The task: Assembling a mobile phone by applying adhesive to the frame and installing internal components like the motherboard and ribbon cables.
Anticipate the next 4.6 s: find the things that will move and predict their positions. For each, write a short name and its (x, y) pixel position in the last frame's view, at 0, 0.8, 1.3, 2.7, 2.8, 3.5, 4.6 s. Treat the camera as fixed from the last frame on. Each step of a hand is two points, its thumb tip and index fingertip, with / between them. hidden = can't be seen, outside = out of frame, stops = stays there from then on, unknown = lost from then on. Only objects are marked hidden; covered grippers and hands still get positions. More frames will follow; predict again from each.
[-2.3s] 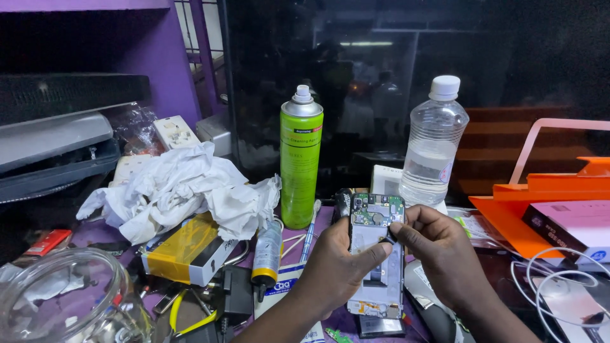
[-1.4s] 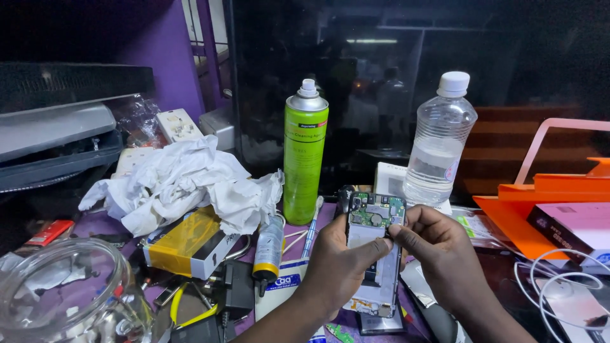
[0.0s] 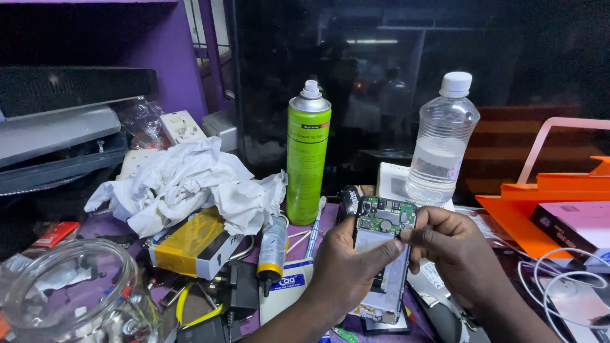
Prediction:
opened smartphone with exposed circuit board: (383, 259) (374, 255) (368, 251) stops
left hand: (399, 243)/(394, 227) (387, 231)/(386, 218) (379, 223)/(379, 214) (378, 221)/(371, 211) stops
right hand: (406, 232)/(411, 238) (394, 232)/(394, 234) (366, 255)/(361, 217) (364, 270)/(361, 225) (366, 274)/(357, 216) (367, 269)/(360, 216) (368, 274)/(362, 212)

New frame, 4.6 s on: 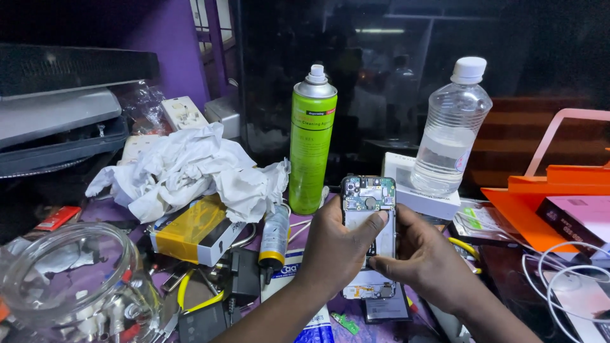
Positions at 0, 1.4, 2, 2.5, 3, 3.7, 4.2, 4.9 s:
left hand: (383, 213)/(377, 205) (392, 246)/(388, 213) (399, 247)/(386, 216) (391, 239)/(390, 210) (397, 241)/(386, 212) (383, 231)/(381, 206) (383, 235)/(379, 214) (386, 236)/(381, 217)
right hand: (370, 264)/(365, 202) (392, 235)/(387, 233) (392, 234)/(399, 240) (395, 235)/(397, 239) (391, 227)/(398, 237) (393, 222)/(405, 188) (395, 224)/(393, 216) (402, 218)/(400, 221)

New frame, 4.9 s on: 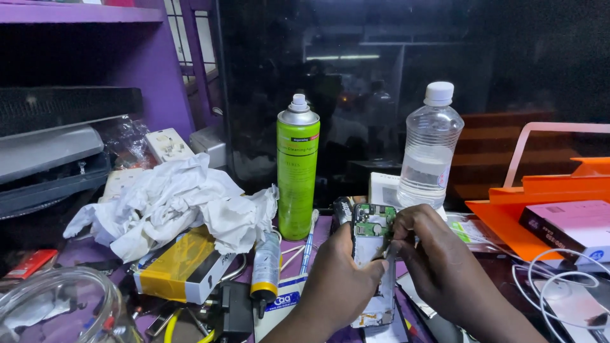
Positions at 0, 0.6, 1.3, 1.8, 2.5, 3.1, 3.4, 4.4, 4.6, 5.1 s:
left hand: (385, 261)/(377, 241) (389, 281)/(378, 236) (394, 273)/(384, 229) (387, 268)/(390, 228) (387, 269)/(390, 227) (391, 260)/(390, 230) (387, 256)/(386, 227) (389, 260)/(388, 231) (388, 258)/(387, 228) (389, 261)/(386, 235)
right hand: (399, 242)/(397, 245) (390, 257)/(387, 252) (391, 249)/(391, 245) (392, 248)/(396, 247) (392, 248)/(394, 248) (391, 249)/(400, 248) (393, 247)/(393, 247) (395, 252)/(396, 250) (397, 253)/(395, 247) (402, 253)/(400, 248)

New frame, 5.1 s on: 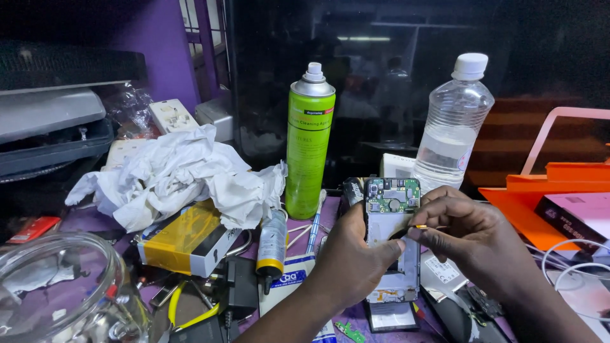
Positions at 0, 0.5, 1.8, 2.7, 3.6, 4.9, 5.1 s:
left hand: (402, 241)/(399, 215) (402, 237)/(401, 216) (399, 232)/(397, 209) (395, 227)/(395, 212) (394, 223)/(394, 205) (398, 225)/(390, 217) (403, 228)/(390, 219)
right hand: (413, 234)/(411, 229) (409, 234)/(410, 232) (409, 233)/(412, 237) (403, 236)/(404, 234) (407, 226)/(409, 229) (412, 224)/(420, 218) (418, 222)/(427, 205)

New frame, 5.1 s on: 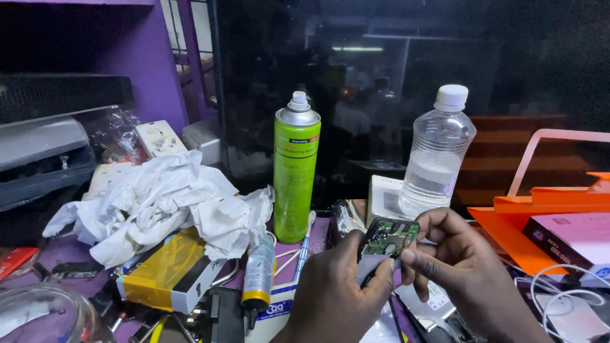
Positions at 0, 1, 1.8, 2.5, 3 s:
left hand: (389, 262)/(376, 252) (388, 268)/(381, 232) (389, 264)/(376, 246) (385, 261)/(378, 250) (385, 260)/(381, 247)
right hand: (405, 254)/(414, 235) (407, 260)/(396, 265) (400, 255)/(395, 261) (401, 256)/(398, 268) (396, 252)/(399, 267)

